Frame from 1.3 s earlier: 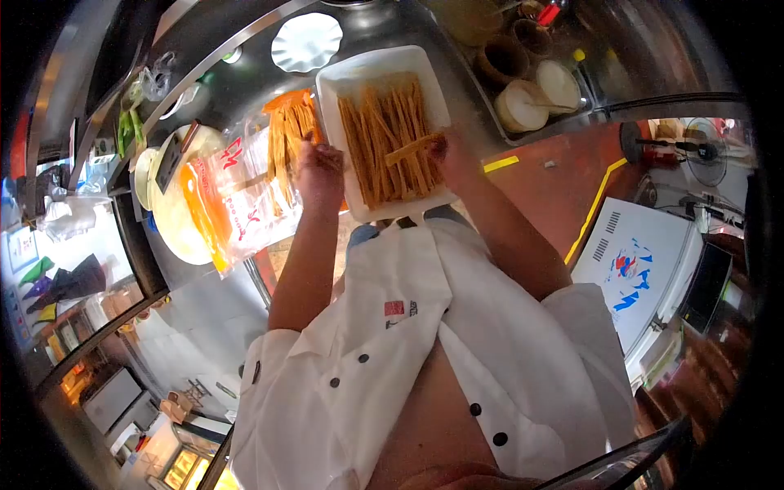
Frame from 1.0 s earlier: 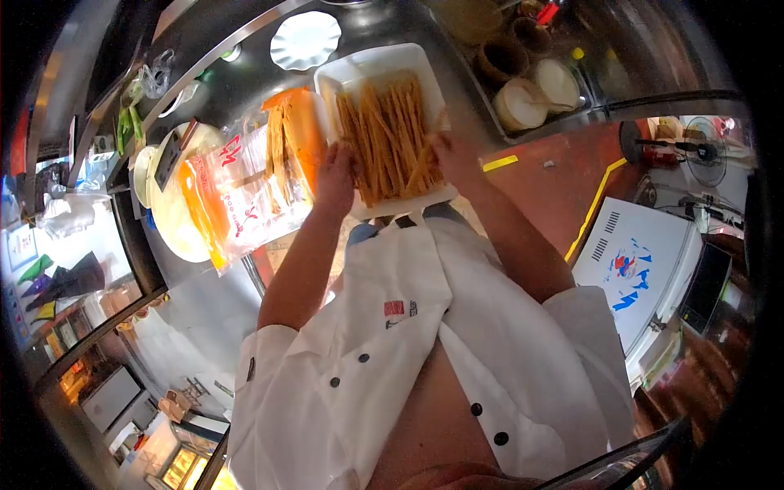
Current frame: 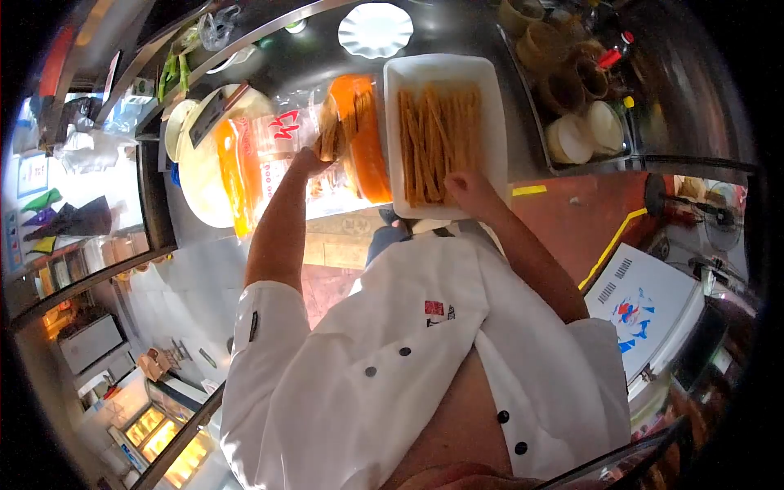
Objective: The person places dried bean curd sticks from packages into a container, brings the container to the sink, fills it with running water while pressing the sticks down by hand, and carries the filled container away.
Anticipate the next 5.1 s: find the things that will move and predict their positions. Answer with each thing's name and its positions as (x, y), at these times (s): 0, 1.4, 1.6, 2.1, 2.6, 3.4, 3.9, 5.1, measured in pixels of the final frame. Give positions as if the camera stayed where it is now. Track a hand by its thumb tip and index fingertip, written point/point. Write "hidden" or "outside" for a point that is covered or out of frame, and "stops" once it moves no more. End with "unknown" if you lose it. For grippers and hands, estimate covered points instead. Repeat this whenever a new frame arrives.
bunch of dried bean curd sticks: (331, 135) (478, 131) (488, 130) (463, 114) (494, 127) (519, 152) (466, 140) (470, 145)
left hand: (337, 163)/(323, 150) (448, 168)/(456, 154) (451, 166)/(459, 152) (442, 150)/(447, 135) (418, 146)/(422, 146) (368, 128)/(375, 128) (436, 165)/(438, 163) (430, 190)/(430, 187)
right hand: (447, 183)/(449, 178) (468, 134)/(456, 133) (480, 131)/(470, 127) (455, 131)/(457, 132) (483, 130)/(477, 142) (492, 148)/(491, 152) (454, 144)/(463, 140) (462, 148)/(462, 149)

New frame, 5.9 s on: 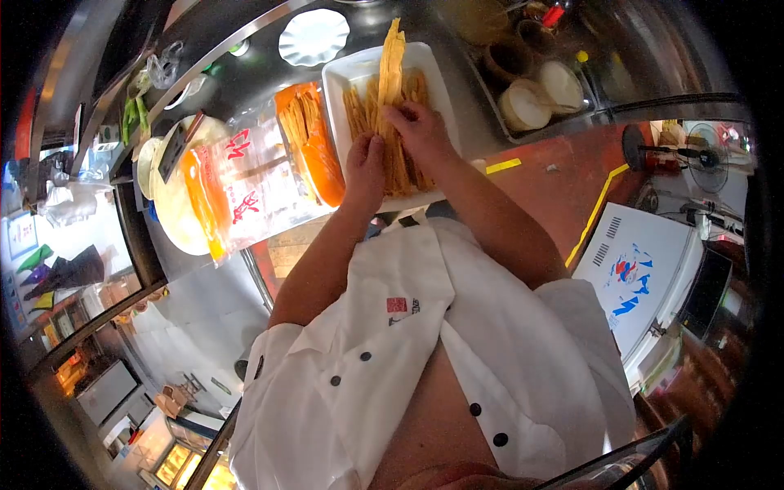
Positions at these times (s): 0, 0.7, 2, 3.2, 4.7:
bunch of dried bean curd sticks: (391, 104) (387, 114) (402, 136) (397, 120) (400, 129)
left hand: (379, 139)/(385, 138) (388, 138)/(391, 136) (365, 137)/(363, 137) (383, 146)/(396, 150) (392, 141)/(405, 139)
right hand: (385, 110)/(392, 111) (387, 122)/(388, 125) (457, 86)/(449, 96) (387, 134)/(390, 144) (408, 116)/(399, 125)

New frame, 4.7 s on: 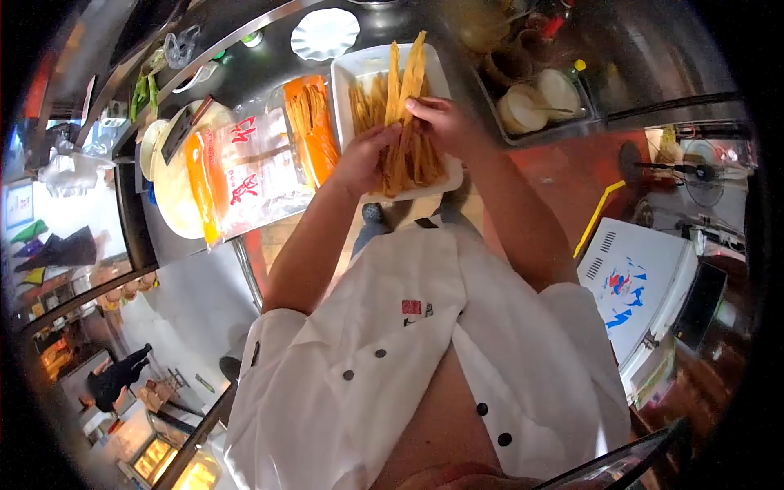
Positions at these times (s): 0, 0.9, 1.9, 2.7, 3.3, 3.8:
bunch of dried bean curd sticks: (403, 115) (394, 122) (375, 125) (368, 125) stops
bunch of dried bean curd sticks: (306, 115) (306, 115) (306, 115) (306, 131) (289, 126) (266, 124)
left hand: (395, 124)/(406, 125) (386, 135)/(388, 145) (356, 152)/(355, 151) (316, 158)/(312, 148) (266, 154)/(266, 136) (243, 142)/(243, 126)
right hand: (411, 102)/(402, 111) (421, 114)/(420, 119) (401, 155)/(403, 138) (402, 159)/(415, 126) (386, 159)/(391, 136) (382, 161)/(387, 147)

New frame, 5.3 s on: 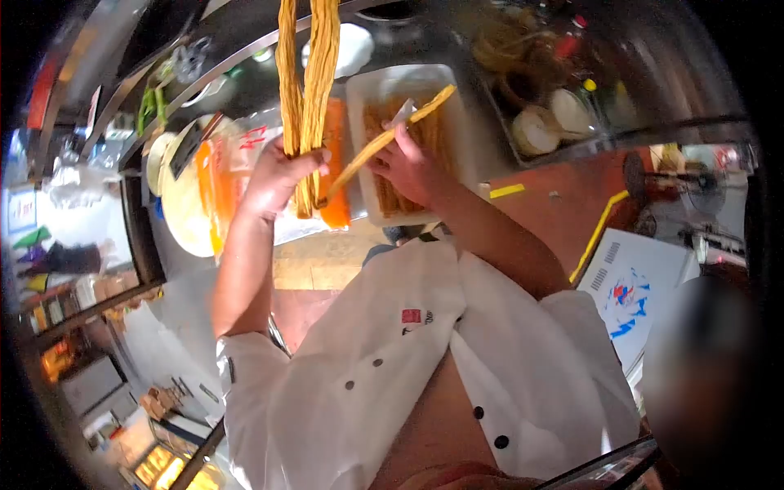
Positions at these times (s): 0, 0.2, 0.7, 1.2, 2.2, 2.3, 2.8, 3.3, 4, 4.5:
bunch of dried bean curd sticks: (306, 116) (342, 114) (256, 183) (194, 282) (137, 312) (130, 299) (201, 183) (396, 190) (277, 143) (404, 146)
small white packet: (403, 113) (427, 123) (430, 139) (348, 167) (160, 153) (134, 170) hidden hidden hidden hidden
left hand: (318, 161)/(321, 146) (361, 161)/(361, 153) (286, 209)/(285, 205) (221, 282)/(221, 279) (154, 318)/(156, 316) (146, 305)/(150, 303) (207, 222)/(220, 208) (408, 198)/(413, 195) (294, 142)/(303, 144) (420, 159)/(418, 156)
right hand: (385, 130)/(368, 132) (438, 121)/(420, 118) (430, 133)/(431, 127) (352, 162)/(349, 150) (159, 160)/(167, 155) (143, 183)/(149, 182) (236, 231)/(243, 222) (426, 224)/(419, 213) (482, 172)/(481, 168) (425, 181)/(437, 176)

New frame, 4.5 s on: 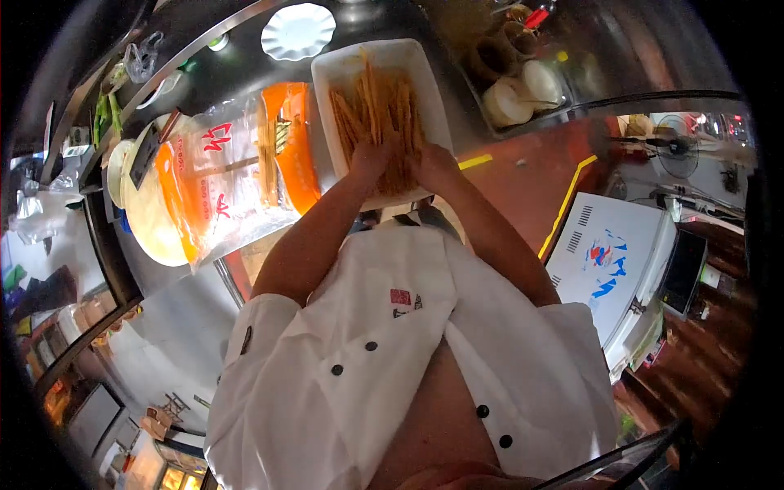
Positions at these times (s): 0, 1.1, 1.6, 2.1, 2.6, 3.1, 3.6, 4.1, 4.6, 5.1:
bunch of dried bean curd sticks: (377, 125) (371, 114) (374, 119) (355, 115) (376, 133) (290, 144) (293, 122) (305, 137) (347, 105) (376, 118)
left hand: (395, 138)/(391, 134) (389, 140)/(387, 137) (398, 146)/(397, 140) (375, 142)/(374, 138) (395, 141)/(399, 140) (301, 132)/(318, 135) (326, 109)/(342, 111) (313, 122)/(327, 123) (374, 115)/(378, 122) (395, 127)/(393, 134)
right hand: (403, 160)/(415, 154) (406, 150)/(409, 151) (404, 121)/(404, 126) (399, 113)/(405, 117) (390, 125)/(390, 129) (463, 124)/(456, 129) (417, 131)/(415, 126) (429, 127)/(422, 123) (412, 171)/(414, 165) (413, 152)/(418, 148)

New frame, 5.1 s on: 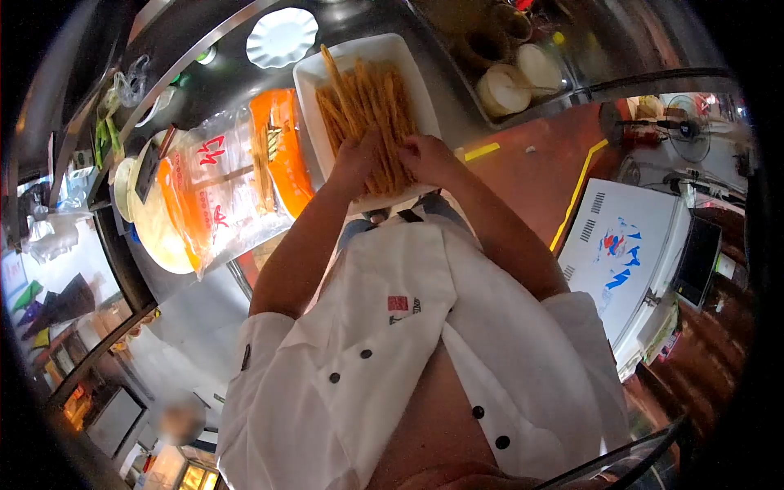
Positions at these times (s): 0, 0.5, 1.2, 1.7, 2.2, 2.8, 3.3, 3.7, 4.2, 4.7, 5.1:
bunch of dried bean curd sticks: (358, 120) (350, 108) (351, 111) (367, 122) (344, 133) (367, 140) (386, 134) (376, 131) (375, 129) (359, 133) (359, 133)
left hand: (376, 128)/(378, 134) (356, 130)/(371, 131) (366, 138)/(371, 139) (352, 137)/(358, 135) (328, 121)/(339, 118) (337, 131)/(354, 131) (329, 139)/(338, 143) (374, 168)/(381, 166) (376, 166)/(373, 165) (257, 165)/(253, 166) (281, 167)/(277, 143)
right hand: (398, 152)/(405, 147) (368, 161)/(375, 164) (364, 165)/(367, 166) (396, 144)/(395, 144) (379, 150)/(381, 144) (385, 142)/(377, 139) (403, 161)/(390, 167) (390, 190)/(401, 184) (395, 159)/(406, 152) (397, 160)/(401, 161) (402, 157)/(408, 139)

